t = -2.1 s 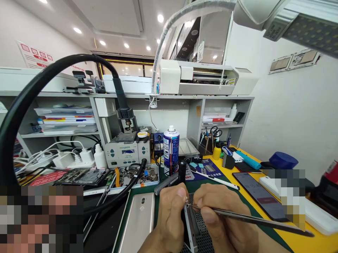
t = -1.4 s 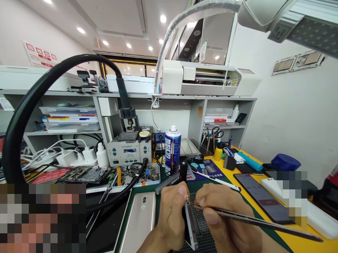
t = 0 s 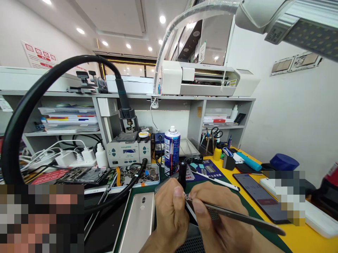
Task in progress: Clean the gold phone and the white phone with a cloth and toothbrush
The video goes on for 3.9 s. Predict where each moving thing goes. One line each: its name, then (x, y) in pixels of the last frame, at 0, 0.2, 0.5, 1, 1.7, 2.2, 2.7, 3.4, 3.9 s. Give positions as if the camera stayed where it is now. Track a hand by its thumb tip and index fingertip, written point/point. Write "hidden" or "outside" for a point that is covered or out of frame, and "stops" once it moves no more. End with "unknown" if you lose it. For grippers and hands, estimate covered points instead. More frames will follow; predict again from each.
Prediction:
white phone: (190, 209) (192, 212) (193, 214) (190, 211) (191, 212) (184, 210) (176, 210) (166, 210) (146, 196)
metal tweezers: (235, 216) (246, 212) (238, 207) (245, 199) (234, 199) (254, 218) (264, 195) (227, 184) outside
left hand: (174, 188)/(183, 204) (173, 187)/(182, 203) (173, 187)/(183, 204) (171, 182)/(182, 201) (173, 182)/(182, 203) (169, 177)/(178, 200) unknown
right hand: (202, 203)/(192, 209) (205, 202)/(197, 204) (202, 201)/(195, 204) (210, 199)/(204, 199) (202, 200)/(196, 202) (216, 216)/(204, 217) (231, 194)/(222, 198) (204, 173)/(200, 164) outside

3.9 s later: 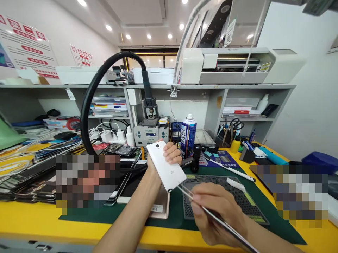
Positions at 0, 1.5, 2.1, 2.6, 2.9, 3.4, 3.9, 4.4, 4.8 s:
white phone: (166, 165) (181, 174) (181, 175) (182, 177) (183, 177) (184, 177) (191, 170) (198, 174) (198, 175)
metal tweezers: (217, 219) (241, 140) (234, 127) (229, 124) (227, 127) (226, 130) hidden hidden hidden
left hand: (166, 139)/(163, 152) (183, 145)/(186, 163) (184, 146)/(185, 165) (187, 147)/(187, 165) (189, 148)/(189, 167) (188, 147)/(188, 165) (183, 143)/(187, 159) (186, 145)/(198, 151) (192, 149)/(209, 159)
right hand: (199, 202)/(194, 199) (243, 138)/(243, 144) (235, 127)/(235, 126) (228, 124)/(229, 124) (227, 124)/(228, 124) (230, 119)/(232, 119) (202, 182)/(203, 177) (204, 175)/(210, 185) (208, 178)/(210, 187)

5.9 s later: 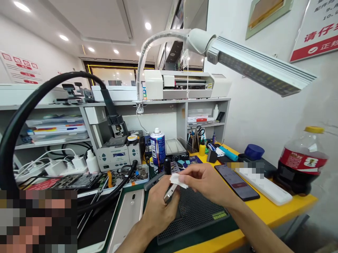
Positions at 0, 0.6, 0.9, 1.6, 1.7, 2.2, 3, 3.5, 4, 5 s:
white phone: (170, 193) (173, 190) (171, 198) (170, 199) (173, 193) (163, 196) (162, 193) (159, 193) (158, 190) (159, 188)
small white cloth: (178, 181) (180, 174) (175, 185) (173, 189) (180, 178) (165, 169) (169, 173) (172, 175) (168, 173) (169, 166)
left hand: (178, 188)/(184, 186) (179, 190)/(187, 180) (180, 194)/(185, 185) (181, 198)/(186, 188) (182, 195)/(187, 189) (151, 168)/(168, 172) (166, 170)/(168, 172) (167, 171)/(166, 168) (167, 169)/(163, 167) (152, 161)/(171, 167)
right hand: (179, 176)/(177, 179) (183, 172)/(182, 179) (179, 185)/(176, 188) (177, 187)/(175, 191) (181, 179)/(179, 184) (164, 174)/(166, 165) (168, 170)/(172, 174) (169, 174)/(170, 174) (166, 171)/(168, 181) (166, 163)/(166, 177)

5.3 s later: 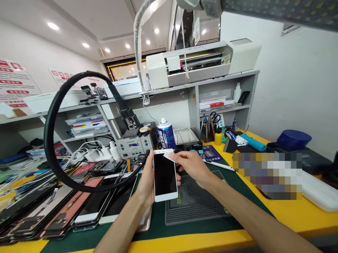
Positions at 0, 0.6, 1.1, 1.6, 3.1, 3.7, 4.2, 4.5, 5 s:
white phone: (165, 176) (157, 171) (155, 171) (154, 170) (174, 184) (169, 181) (164, 184) (163, 186) (166, 184)
small white cloth: (170, 156) (163, 168) (164, 181) (158, 193) (166, 157) (175, 150) (170, 157) stops
left hand: (156, 151)/(178, 161) (144, 150)/(165, 154) (140, 149)/(164, 154) (138, 149)/(160, 147) (167, 161)/(179, 159) (165, 155)/(185, 172) (170, 159)/(181, 178) (168, 160)/(180, 175) (166, 159)/(181, 175)
right hand: (169, 155)/(170, 162) (160, 167)/(171, 182) (162, 180)/(166, 190) (155, 194)/(161, 184) (169, 155)/(173, 162) (176, 149)/(171, 157) (169, 155)/(167, 163) (166, 159)/(164, 161) (167, 158)/(166, 163)

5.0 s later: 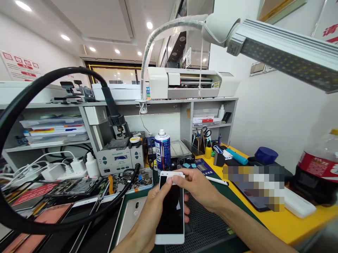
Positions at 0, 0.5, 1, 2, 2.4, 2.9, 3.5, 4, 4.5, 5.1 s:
white phone: (171, 208) (173, 210) (170, 209) (159, 202) (162, 199) (205, 145) (207, 145) (212, 143) (209, 144) (208, 145)
small white cloth: (176, 176) (171, 178) (177, 180) (169, 186) (171, 185) (213, 141) (215, 142) (221, 141) (217, 140) (215, 142)
black flashlight: (176, 173) (176, 173) (176, 173) (176, 173) (176, 173) (176, 173) (189, 172) (194, 152) (191, 156) (187, 156)
dark grey pen-shaped tool: hidden hidden hidden hidden hidden (167, 181) (181, 171) hidden hidden hidden
left hand: (171, 177)/(186, 195) (166, 177)/(190, 205) (162, 176)/(187, 199) (161, 178)/(174, 185) (160, 177)/(173, 182) (175, 182)/(168, 175) (190, 170)/(183, 175) (199, 157)/(194, 157) (194, 160)/(189, 159) (193, 160)/(188, 159)
right hand: (174, 176)/(169, 181) (173, 176)/(171, 183) (173, 178)/(167, 180) (171, 185)/(166, 168) (172, 181)/(166, 182) (214, 140)/(213, 139) (216, 141)/(216, 141) (222, 139)/(221, 139) (219, 140)/(218, 140) (217, 141)/(216, 140)

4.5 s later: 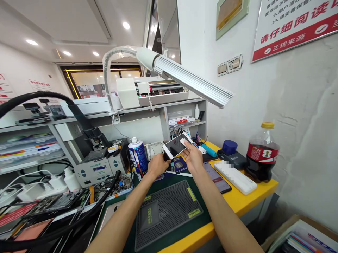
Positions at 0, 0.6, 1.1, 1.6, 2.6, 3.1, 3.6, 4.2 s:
white phone: (177, 145) (176, 147) (175, 147) (175, 147) (175, 148) (174, 149) (164, 156) (138, 192)
small white cloth: (183, 141) (182, 142) (181, 143) (181, 143) (180, 144) (179, 144) (170, 150) (141, 178)
black flashlight: (166, 157) (161, 158) hidden hidden hidden hidden hidden (155, 159)
dark grey pen-shaped tool: hidden hidden hidden hidden (146, 182) (148, 179) (142, 187) hidden
left hand: (169, 160)/(165, 159) (167, 161)/(164, 160) (168, 160)/(165, 158) (168, 162)/(166, 157) (139, 189)/(136, 192) (145, 186)/(140, 192) (130, 170)/(115, 190) (129, 176)/(150, 182)
right hand: (184, 141)/(185, 140) (183, 142)/(183, 141) (183, 142)/(184, 141) (182, 143)/(183, 141) (181, 144)/(182, 142) (180, 144)/(181, 142) (170, 149)/(170, 147) (140, 175)/(139, 176)

